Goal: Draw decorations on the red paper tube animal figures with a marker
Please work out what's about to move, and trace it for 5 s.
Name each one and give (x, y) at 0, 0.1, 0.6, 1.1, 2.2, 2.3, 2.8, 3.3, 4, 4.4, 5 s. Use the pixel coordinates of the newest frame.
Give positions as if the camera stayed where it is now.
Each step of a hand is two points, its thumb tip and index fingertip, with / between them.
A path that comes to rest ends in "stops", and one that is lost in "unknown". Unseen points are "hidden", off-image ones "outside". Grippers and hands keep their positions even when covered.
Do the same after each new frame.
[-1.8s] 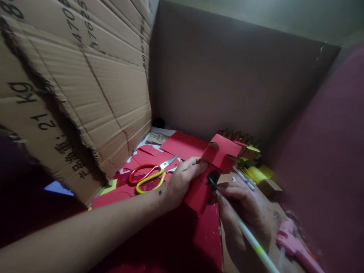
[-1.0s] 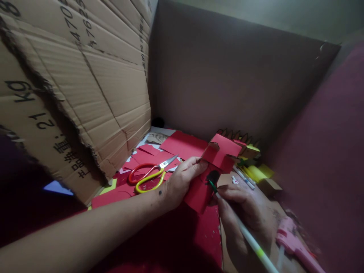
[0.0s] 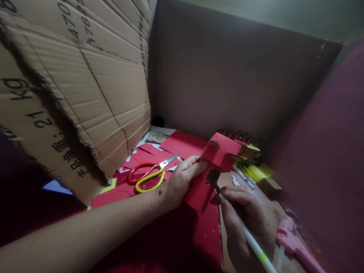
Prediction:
white marker with green tip: (245, 231) (243, 231) (245, 231) (240, 232) (244, 232) (243, 232) (236, 235) stops
right hand: (221, 200)/(221, 198) (220, 200)/(221, 200) (222, 201)/(222, 202) (220, 203)/(220, 202) (224, 200)/(224, 200) (223, 200)/(225, 201) (216, 207)/(213, 204) (215, 207)/(214, 202) (214, 206)/(213, 202) (215, 205)/(215, 201) (215, 204)/(212, 205)

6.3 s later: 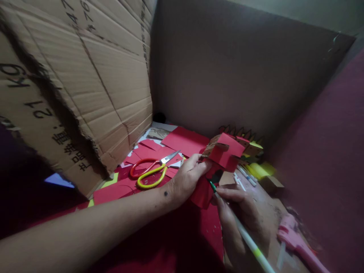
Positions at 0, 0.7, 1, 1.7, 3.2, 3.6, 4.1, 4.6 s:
red paper tube animal figure: (216, 166) (216, 166) (215, 165) (216, 165) (216, 166) (216, 166) (215, 165) (213, 156)
white marker with green tip: (242, 230) (244, 230) (245, 230) (245, 230) (246, 231) (248, 230) (247, 228) (261, 217)
left hand: (213, 158)/(213, 163) (213, 159)/(213, 165) (213, 157)/(212, 165) (213, 159)/(213, 165) (214, 159)/(214, 165) (213, 157)/(213, 166) (215, 157)/(214, 166) (213, 154)/(211, 154)
right hand: (218, 201)/(217, 198) (216, 200)/(216, 197) (218, 198)/(216, 196) (219, 198)/(218, 195) (221, 196)/(218, 197) (221, 200)/(218, 199) (220, 196)/(218, 195) (233, 185)/(230, 181)

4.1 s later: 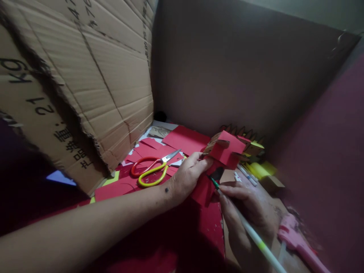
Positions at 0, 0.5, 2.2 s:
red paper tube animal figure: (217, 164) (215, 155) (211, 169)
white marker with green tip: (249, 227) (263, 216) (260, 189)
left hand: (217, 156)/(215, 165) (214, 152)/(212, 153) (193, 161)/(191, 135)
right hand: (221, 195)/(219, 194) (235, 184)/(232, 180) (238, 179)/(238, 167)

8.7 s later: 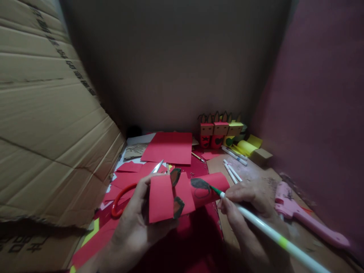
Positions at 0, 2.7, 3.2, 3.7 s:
white marker with green tip: (263, 227) (267, 231) (267, 235) (266, 234)
right hand: (225, 196)/(227, 206) (227, 200)/(228, 209) (227, 205)/(230, 216) (226, 204)/(230, 213)

